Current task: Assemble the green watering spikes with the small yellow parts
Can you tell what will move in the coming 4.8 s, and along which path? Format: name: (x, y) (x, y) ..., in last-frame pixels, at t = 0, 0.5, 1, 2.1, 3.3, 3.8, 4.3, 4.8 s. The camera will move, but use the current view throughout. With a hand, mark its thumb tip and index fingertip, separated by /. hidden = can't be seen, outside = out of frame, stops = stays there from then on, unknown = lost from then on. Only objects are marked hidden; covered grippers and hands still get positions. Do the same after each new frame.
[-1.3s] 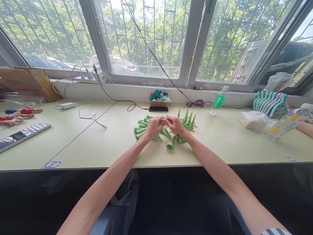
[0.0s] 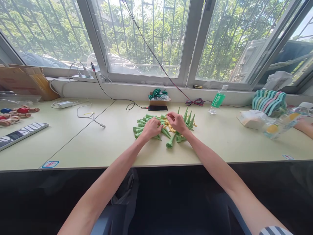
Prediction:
small yellow plastic part: (166, 115) (168, 115) (168, 115) (163, 118) stops
left hand: (163, 125)/(160, 128) (162, 120)/(161, 122) (161, 117)/(159, 120) (160, 115)/(159, 120) (163, 118)/(159, 119) stops
right hand: (167, 117)/(166, 118) (168, 115)/(169, 118) (168, 115)/(169, 118) (164, 119)/(163, 120) (163, 119)/(164, 122) (163, 120)/(163, 122) (163, 120)/(164, 124) (164, 119)/(167, 125)

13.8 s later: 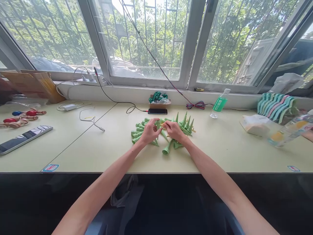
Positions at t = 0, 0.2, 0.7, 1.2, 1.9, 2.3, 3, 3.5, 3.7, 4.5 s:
green watering spike: (156, 129) (157, 126) (157, 126) (158, 127) (162, 123) (190, 112) (189, 116) (190, 115) stops
left hand: (162, 128)/(161, 121) (162, 128)/(161, 121) (161, 128)/(161, 120) (158, 122)/(159, 120) (159, 125)/(160, 124) (162, 128)/(163, 130) (162, 128)/(163, 130) (162, 128)/(163, 131) (161, 127)/(162, 130) (156, 124)/(157, 126)
right hand: (164, 124)/(165, 129) (164, 124)/(165, 129) (163, 124)/(165, 129) (163, 120)/(163, 123) (163, 119)/(164, 123) (195, 103)/(193, 109) (190, 109)/(191, 114) (194, 106)/(196, 106) (177, 113)/(177, 115) (167, 125)/(163, 125)

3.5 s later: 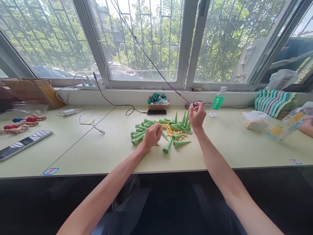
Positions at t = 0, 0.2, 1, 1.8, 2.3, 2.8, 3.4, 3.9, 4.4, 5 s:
green watering spike: (167, 147) (167, 147) (167, 147) (167, 147) (167, 147) (167, 148) (167, 147) (166, 147) (162, 138) (159, 138)
green watering spike: (164, 136) (164, 136) (164, 136) hidden hidden hidden hidden hidden hidden (160, 122)
left hand: (161, 128)/(162, 131) (161, 127)/(161, 130) (155, 124)/(156, 126) (158, 125)/(159, 129) (163, 130)/(161, 133) (171, 145)/(166, 146) (168, 146)/(171, 146) (167, 146)/(168, 149) (163, 131)/(160, 137) (157, 123)/(158, 122)
right hand: (192, 105)/(194, 104) (176, 112)/(175, 115) (166, 125)/(163, 125) (161, 132)/(165, 138) (162, 131)/(161, 135) (163, 128)/(162, 126) (168, 123)/(166, 120) (171, 119)/(168, 118) (170, 120)/(167, 118) (164, 126)/(162, 125)

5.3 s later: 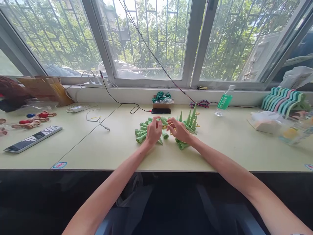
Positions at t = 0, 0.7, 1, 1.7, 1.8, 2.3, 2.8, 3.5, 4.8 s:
green watering spike: (164, 122) (163, 124) (164, 127) (165, 133) stops
left hand: (161, 121)/(162, 119) (162, 120)/(162, 120) (164, 121)/(163, 123) (164, 122)/(162, 127) stops
right hand: (167, 126)/(166, 124) (167, 127)/(166, 126) (170, 125)/(169, 126) (171, 131)/(170, 133) (171, 131)/(170, 133) (171, 132)/(170, 134) (170, 133)/(170, 134) (171, 132)/(171, 133) (169, 124)/(170, 125)

